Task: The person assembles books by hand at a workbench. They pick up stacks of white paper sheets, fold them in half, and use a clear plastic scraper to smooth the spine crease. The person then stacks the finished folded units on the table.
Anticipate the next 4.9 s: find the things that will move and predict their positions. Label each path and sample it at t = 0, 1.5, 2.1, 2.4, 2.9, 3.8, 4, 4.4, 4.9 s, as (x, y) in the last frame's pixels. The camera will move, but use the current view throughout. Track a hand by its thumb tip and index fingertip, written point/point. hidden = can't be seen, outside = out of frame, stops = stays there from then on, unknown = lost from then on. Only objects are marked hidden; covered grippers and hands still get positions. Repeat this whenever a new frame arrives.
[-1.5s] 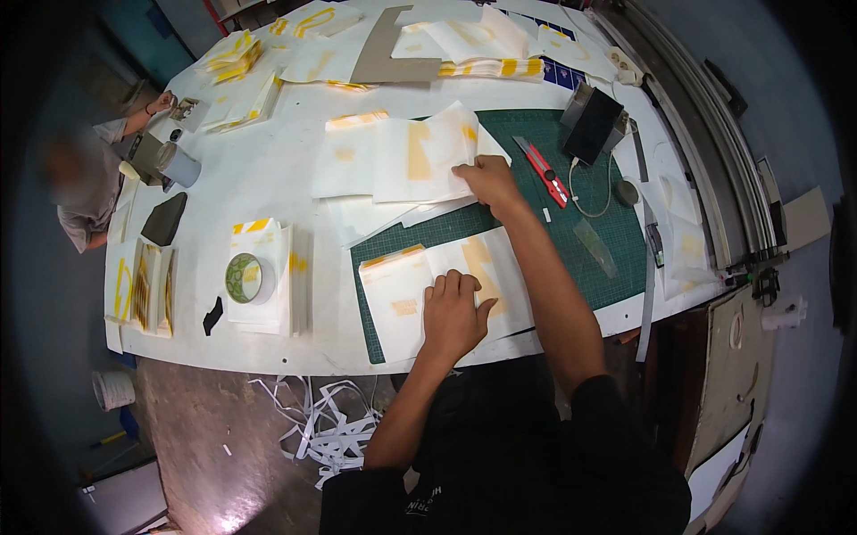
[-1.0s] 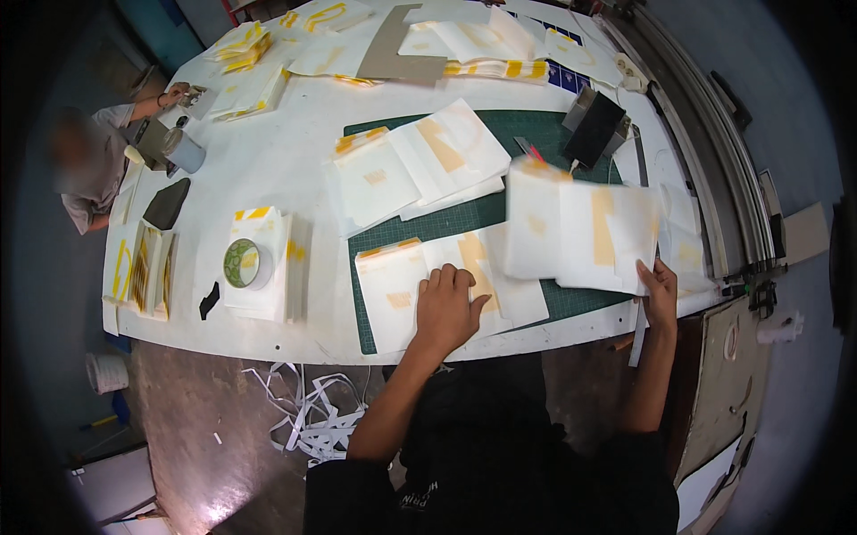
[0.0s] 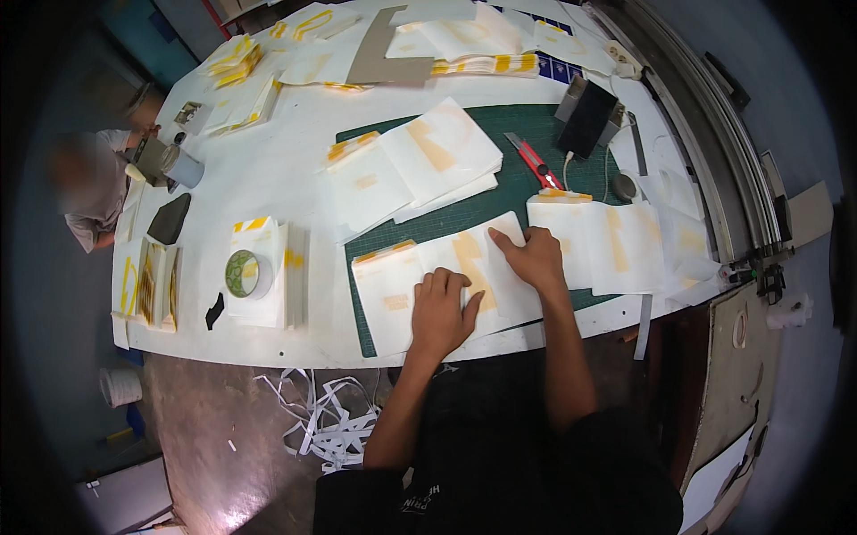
stack of white sheets with yellow print: (442, 278) (392, 173) (396, 143) (426, 173) (418, 234) (418, 254) (419, 254) (416, 246) (424, 278)
loose pile of white sheets with yellow print: (411, 165) (411, 165) (387, 138) hidden hidden hidden hidden hidden hidden
left hand: (477, 295)/(466, 283) (344, 179)/(308, 188) (351, 189)/(302, 182) (346, 219)/(316, 179) (335, 280)/(307, 254) (366, 297)/(330, 275) (357, 290)/(334, 272) (346, 283)/(332, 270) (362, 317)/(342, 302)
right hand: (493, 239)/(522, 247) (438, 139)/(465, 148) (448, 155)/(452, 134) (537, 178)/(533, 148) (514, 244)/(518, 206) (492, 274)/(498, 227) (494, 269)/(500, 228) (482, 252)/(490, 216) (486, 280)/(494, 230)

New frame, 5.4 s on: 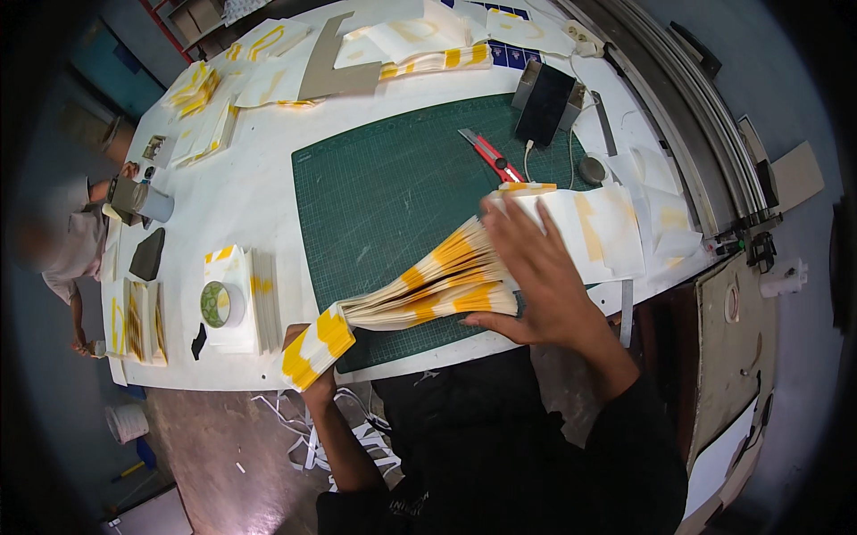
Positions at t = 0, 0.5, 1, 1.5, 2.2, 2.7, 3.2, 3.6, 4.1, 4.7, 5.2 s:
stack of white sheets with yellow print: (399, 301) (388, 287) (387, 277) (383, 282) (343, 276) (362, 268) (373, 259) (378, 259) (355, 283) (318, 284) (318, 284)
roll of tape with green core: (221, 305) (221, 305) (221, 305) (221, 305) (221, 305) (221, 305) (221, 305) (221, 305) (221, 305) (227, 291) (262, 215)
left hand: (334, 339)/(318, 330) (324, 334)/(309, 322) (328, 332)/(299, 316) (341, 334)/(321, 323) (311, 296)/(302, 285) (330, 270)/(335, 263) (385, 252)/(336, 226) (410, 247)/(354, 222) (412, 242)/(356, 220) (423, 238)/(366, 213) (424, 238)/(370, 213)
right hand: (474, 314)/(487, 215) (455, 287)/(450, 233) (458, 268)/(453, 230) (456, 278)/(450, 248) (436, 268)/(439, 245) (428, 260)/(452, 261) (432, 256)/(451, 260) (432, 254)/(463, 264) (410, 235)/(447, 216) (237, 267)/(239, 254) (233, 274)/(206, 278)

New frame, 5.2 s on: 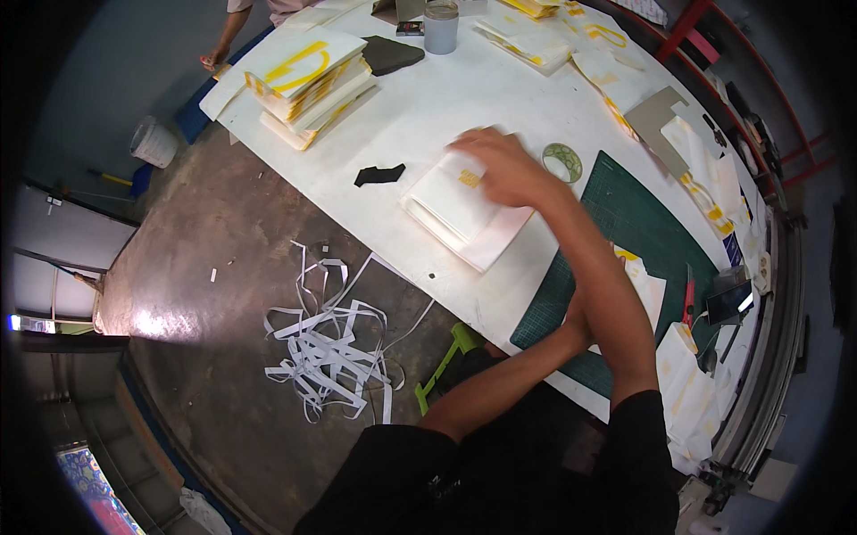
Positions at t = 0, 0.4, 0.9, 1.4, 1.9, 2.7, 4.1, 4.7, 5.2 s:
stack of white sheets with yellow print: (643, 292) (643, 292) (643, 292) (649, 316) (643, 321) (627, 378) (454, 205) (479, 190) (484, 202)
folded bundle of white and yellow sheets: (458, 195) (455, 187) (674, 225) (664, 252) stops
left hand: (630, 311)/(622, 260) (632, 312)/(627, 261) (632, 308)/(621, 257) (609, 293)/(605, 252) (610, 298)/(583, 262) (561, 350)/(579, 304) (430, 254)/(412, 225) (442, 201)/(428, 181) (449, 210)/(436, 192)
right hand: (498, 173)/(466, 143) (486, 180)/(469, 175) (700, 223)/(702, 222) (649, 320)/(647, 326) (622, 324)/(619, 326) (593, 347)/(599, 328) (468, 242)/(459, 234) (520, 318)/(526, 309) (576, 361)/(575, 355)

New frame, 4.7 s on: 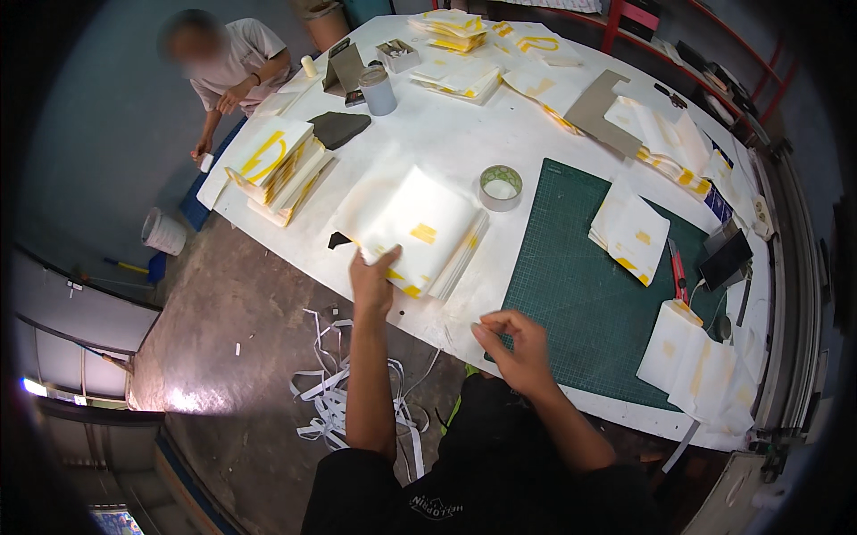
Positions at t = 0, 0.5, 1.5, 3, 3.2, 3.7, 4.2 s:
stack of white sheets with yellow print: (688, 364) (688, 364) (688, 364) (688, 364) (688, 364) (688, 364) (664, 360)
stack of white sheets with yellow print: (412, 230) (426, 238) (431, 231) stops
folded bundle of white and yellow sheets: (629, 231) (629, 231) (620, 223) (594, 314) (592, 316) (588, 271) (577, 202)
left hand: (396, 247)/(384, 233) (408, 253)/(397, 241) (374, 291)/(350, 285) (562, 314)/(559, 298) (563, 310)/(560, 298) (572, 273)/(556, 246) (570, 196)/(551, 180)
right hand: (477, 333)/(483, 324) (550, 363)/(551, 358) (632, 235)/(638, 239) (616, 337)/(616, 321) (614, 334)/(612, 324) (641, 361)/(659, 343) (707, 395)/(706, 412)

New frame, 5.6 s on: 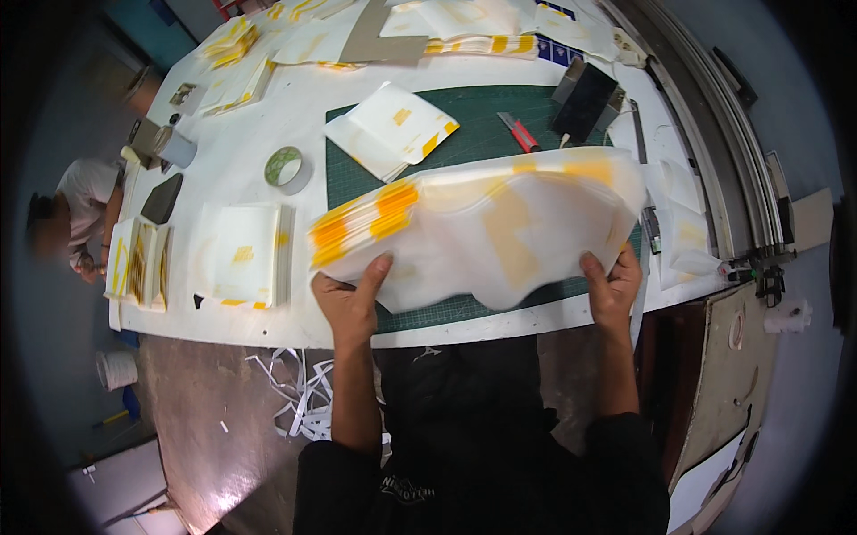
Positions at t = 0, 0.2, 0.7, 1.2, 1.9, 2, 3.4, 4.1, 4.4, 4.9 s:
stack of white sheets with yellow print: (475, 227) (446, 251) (443, 251) (432, 262) (430, 260) (423, 262) (417, 264) (434, 259) (420, 253) (423, 263)
left hand: (388, 260)/(368, 236) (360, 283)/(340, 258) (365, 275)/(351, 262) (359, 289)/(343, 278) (342, 298)/(333, 284) (332, 297)/(322, 281) (356, 266)/(339, 255) (437, 257)/(421, 244) (464, 254)/(454, 247) (470, 258)/(436, 215)
right hand: (582, 257)/(591, 245) (530, 265)/(535, 243) (523, 259)/(525, 240) (515, 264)/(518, 230) (508, 259)/(506, 234) (507, 260)/(504, 233) (496, 297)/(517, 258) (521, 291)/(529, 263) (478, 307)/(511, 268) (439, 337)/(459, 289)

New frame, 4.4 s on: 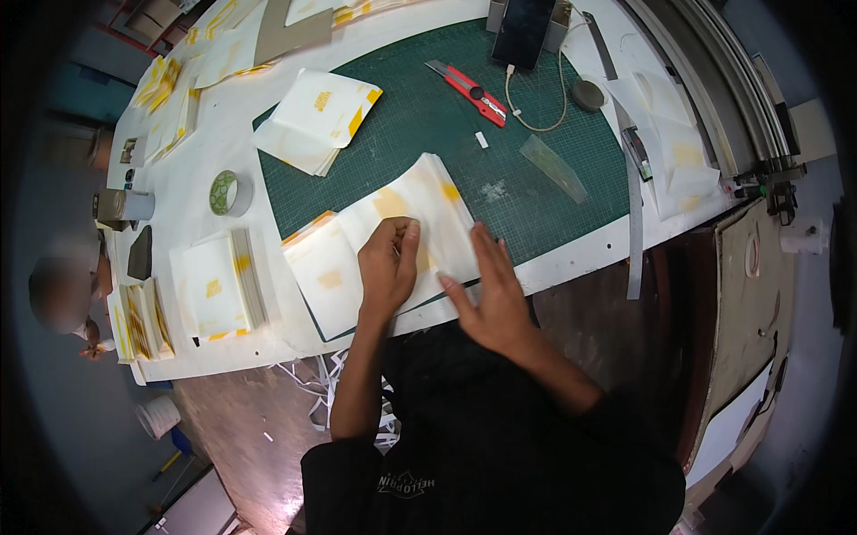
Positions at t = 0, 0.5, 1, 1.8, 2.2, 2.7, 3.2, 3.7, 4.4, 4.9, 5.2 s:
clear plastic scraper: (553, 169) (553, 169) (553, 169) (553, 169) (547, 159) (467, 210) (481, 248) (517, 242) (448, 186) (499, 289) (530, 268)
left hand: (419, 229)/(410, 223) (426, 232)/(382, 194) (424, 236)/(377, 196) (423, 236)/(373, 197) (422, 236)/(371, 197) (424, 237)/(374, 196) (424, 239)/(377, 197) (430, 235)/(375, 191) (422, 236)/(380, 195) (423, 238)/(381, 201) (429, 235)/(378, 193)
right hand: (443, 286)/(473, 234) (412, 324)/(422, 268) (471, 279)/(469, 239) (470, 224)/(457, 204) (531, 169)/(560, 152) (483, 215)/(474, 193) (514, 249)/(496, 246) (539, 243)/(536, 238) (472, 185)/(463, 177) (527, 277)/(513, 276) (554, 264)/(547, 260)

